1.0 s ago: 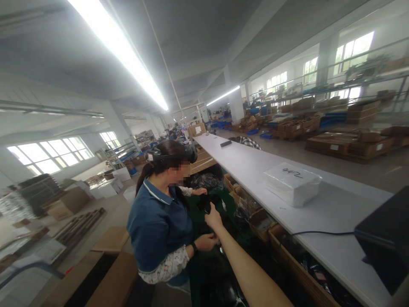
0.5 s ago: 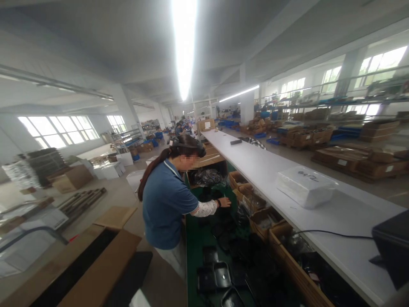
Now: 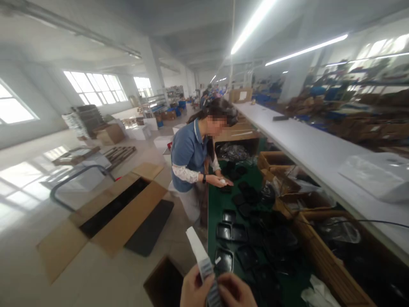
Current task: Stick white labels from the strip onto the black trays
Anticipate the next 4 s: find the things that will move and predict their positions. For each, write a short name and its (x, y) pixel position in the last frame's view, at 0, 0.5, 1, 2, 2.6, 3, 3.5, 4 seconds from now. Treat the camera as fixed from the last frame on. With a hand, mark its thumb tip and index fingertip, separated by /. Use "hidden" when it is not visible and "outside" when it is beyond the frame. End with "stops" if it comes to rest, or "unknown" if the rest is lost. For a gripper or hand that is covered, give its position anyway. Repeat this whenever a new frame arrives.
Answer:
white label strip: (204, 266) (195, 280) (192, 287) (196, 296) (205, 301) (203, 298) (205, 293) (213, 289)
small white label: hidden hidden hidden (247, 290) (251, 296) (253, 300) stops
left hand: (215, 278)/(212, 272) (202, 291)/(202, 286) (198, 297)/(198, 285) (205, 303)/(203, 298) (213, 306)/(211, 301) outside/(209, 295) (215, 305)/(213, 288) outside/(218, 293)
right hand: (220, 280)/(218, 280) (202, 279)/(203, 282) (203, 293)/(204, 300) (250, 290)/(251, 297) (258, 294)/(253, 291) (259, 300)/(259, 305) (213, 299)/(213, 300) (221, 305)/outside

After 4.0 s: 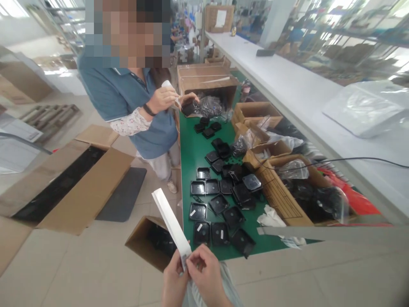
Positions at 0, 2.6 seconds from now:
white label strip: (183, 247) (168, 242)
left hand: (195, 262)/(190, 247) (180, 257)/(177, 242)
right hand: (191, 260)/(191, 265) (195, 249)/(194, 245)

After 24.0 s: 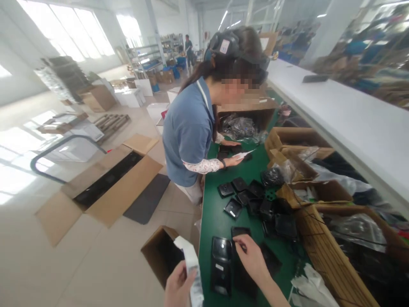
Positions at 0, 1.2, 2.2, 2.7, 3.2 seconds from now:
white label strip: (192, 269) (203, 272) (181, 281) (189, 277) (206, 279)
small white label: hidden (206, 267) (212, 246) stops
left hand: (199, 271)/(199, 266) (208, 271)/(207, 270) (186, 280)/(186, 269) (194, 273)/(193, 272) (211, 267)/(211, 269)
right hand: (237, 246)/(232, 245) (208, 267)/(209, 268) (216, 250)/(214, 253) (197, 277)/(202, 287) (207, 305)/outside

